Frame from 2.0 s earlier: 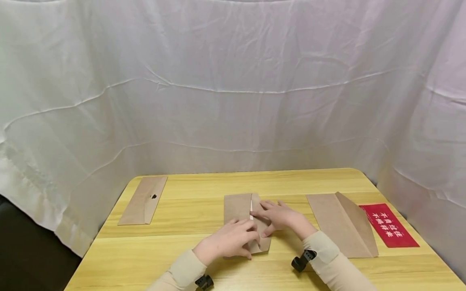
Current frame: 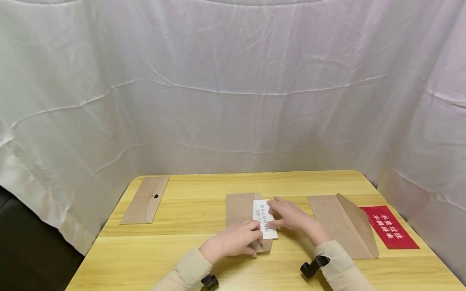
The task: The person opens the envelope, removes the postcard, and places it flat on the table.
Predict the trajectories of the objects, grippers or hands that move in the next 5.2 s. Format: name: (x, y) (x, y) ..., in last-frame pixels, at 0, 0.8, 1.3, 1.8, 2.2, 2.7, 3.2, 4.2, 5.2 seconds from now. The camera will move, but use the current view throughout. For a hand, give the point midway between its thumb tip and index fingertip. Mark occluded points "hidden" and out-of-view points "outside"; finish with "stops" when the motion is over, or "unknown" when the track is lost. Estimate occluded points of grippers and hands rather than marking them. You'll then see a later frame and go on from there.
white postcard: (264, 219) (264, 220) (264, 221) (266, 221) (274, 220) (281, 220) (287, 219) (292, 219) (291, 221)
right hand: (270, 219) (257, 204) (258, 204) (264, 205) (270, 205) (278, 204) (283, 203) (286, 203) (285, 205)

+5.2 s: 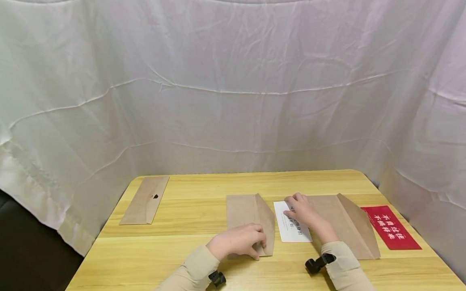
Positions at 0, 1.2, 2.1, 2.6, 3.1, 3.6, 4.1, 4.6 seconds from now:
left hand: (262, 255) (259, 241) (212, 201) (183, 189) (164, 188) (152, 193) (147, 204) (147, 211)
right hand: (286, 206) (286, 202) (269, 204) (253, 216) (237, 233) (222, 235) (207, 233) (199, 232)

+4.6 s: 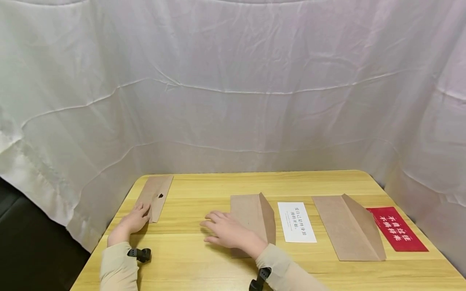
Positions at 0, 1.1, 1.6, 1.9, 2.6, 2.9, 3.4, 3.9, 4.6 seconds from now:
brown paper envelope: (151, 199) (156, 209) (157, 213) (157, 214) (162, 219) (164, 222) (170, 226) stops
left hand: (152, 209) (155, 221) (156, 225) (156, 225) (159, 230) (160, 231) (167, 233) stops
right hand: (203, 231) (170, 231) (163, 236) (164, 237) (169, 245) (172, 248) (179, 252) (172, 252) (170, 250)

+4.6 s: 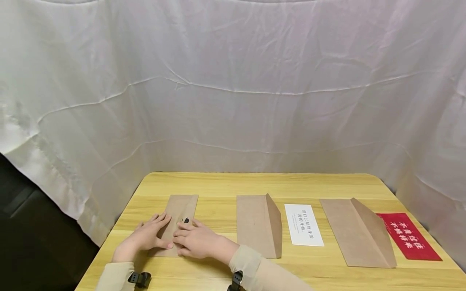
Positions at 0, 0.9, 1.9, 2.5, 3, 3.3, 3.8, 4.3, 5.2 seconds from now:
right hand: (176, 247) (188, 244) (195, 228) (196, 222) stops

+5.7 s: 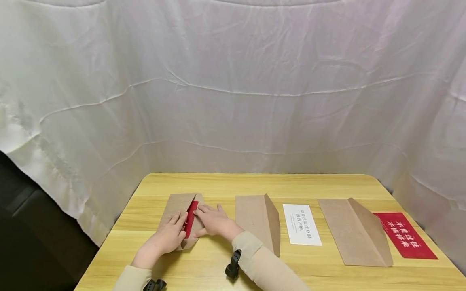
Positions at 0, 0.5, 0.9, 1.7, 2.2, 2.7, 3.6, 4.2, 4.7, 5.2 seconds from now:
red postcard with four large characters: (189, 219) (190, 219) (193, 219) (194, 220) (195, 221) (195, 221) (204, 219) (210, 219) (212, 219) (214, 220)
right hand: (194, 223) (197, 222) (203, 222) (203, 211) (200, 204) (202, 204) (212, 203) (217, 203) (220, 205) (222, 205)

